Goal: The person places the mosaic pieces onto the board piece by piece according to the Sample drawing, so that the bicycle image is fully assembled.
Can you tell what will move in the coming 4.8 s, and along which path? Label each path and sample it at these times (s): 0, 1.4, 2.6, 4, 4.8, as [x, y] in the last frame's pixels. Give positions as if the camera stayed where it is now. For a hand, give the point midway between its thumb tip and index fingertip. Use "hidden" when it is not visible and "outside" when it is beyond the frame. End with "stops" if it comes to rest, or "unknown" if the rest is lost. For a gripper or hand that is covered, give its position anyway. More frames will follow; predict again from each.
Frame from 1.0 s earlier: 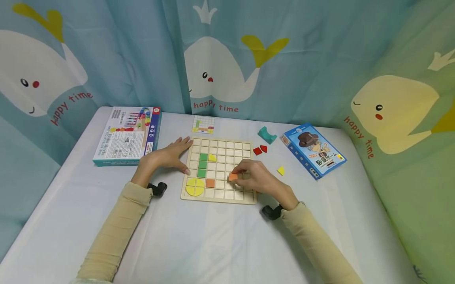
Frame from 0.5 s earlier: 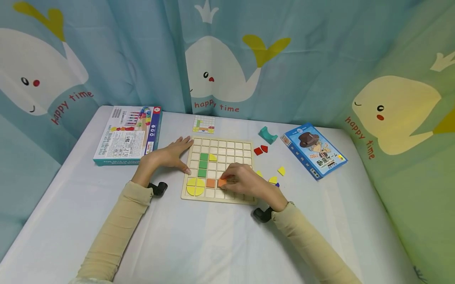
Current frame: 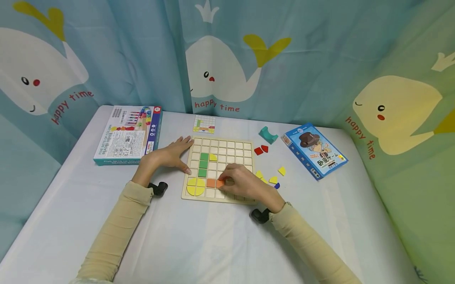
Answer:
orange square tile: [261, 189] [261, 189] [261, 189] [242, 185] [230, 184]
right hand: [228, 186] [258, 188] [271, 191] [251, 186] [238, 186]

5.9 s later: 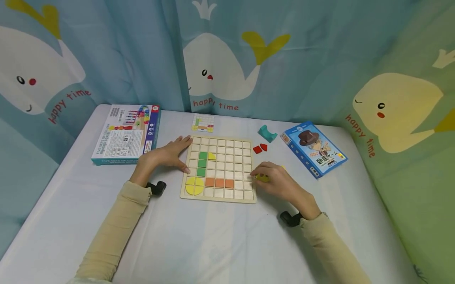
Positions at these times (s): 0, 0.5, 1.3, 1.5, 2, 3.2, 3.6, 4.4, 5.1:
yellow quarter-circle tile: [259, 177] [259, 177] [260, 174] [261, 173] [262, 174] [240, 175] stops
right hand: [261, 179] [271, 174] [267, 175] [268, 175] [269, 174] [249, 173] [248, 174] [253, 173] [260, 176]

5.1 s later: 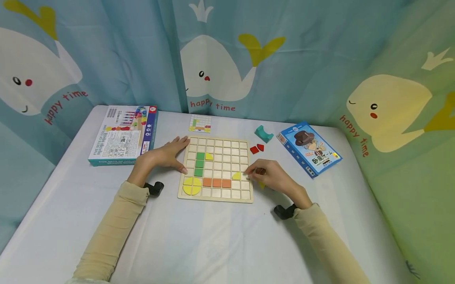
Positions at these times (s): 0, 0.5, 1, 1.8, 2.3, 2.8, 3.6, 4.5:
yellow quarter-circle tile: [237, 176] [237, 176] [245, 176] [258, 175] stops
red quarter-circle tile: [260, 148] [260, 148] [260, 148] [260, 148] [260, 148] [261, 147] [261, 154] [250, 172]
right hand: [256, 175] [246, 176] [256, 173] [270, 160] [274, 148] [272, 148] [273, 155] [259, 172]

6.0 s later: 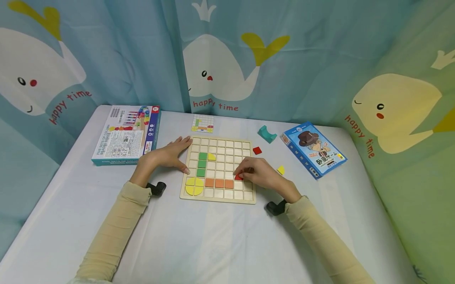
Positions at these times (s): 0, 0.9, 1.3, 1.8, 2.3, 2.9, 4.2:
red square tile: [257, 151] [257, 150] [257, 148] [260, 150] [262, 156] [255, 169] [247, 176]
right hand: [247, 175] [268, 153] [266, 148] [268, 150] [272, 153] [267, 169] [260, 176]

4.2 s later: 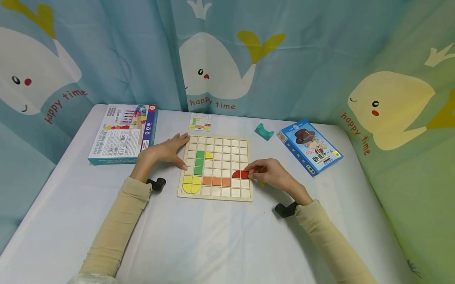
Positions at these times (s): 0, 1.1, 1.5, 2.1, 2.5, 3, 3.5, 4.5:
yellow quarter-circle tile: [262, 183] [262, 180] [261, 181] [247, 180] [238, 182] stops
right hand: [257, 174] [270, 181] [269, 179] [257, 177] [249, 179] [246, 182] [246, 182] [276, 180]

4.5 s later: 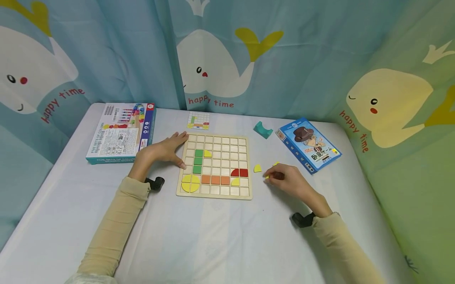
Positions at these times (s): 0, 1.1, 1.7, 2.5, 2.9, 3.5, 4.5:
yellow quarter-circle tile: [268, 177] [264, 178] [256, 179] [245, 181] stops
right hand: [275, 179] [271, 179] [265, 178] [254, 180] [252, 181] [254, 179] [257, 179]

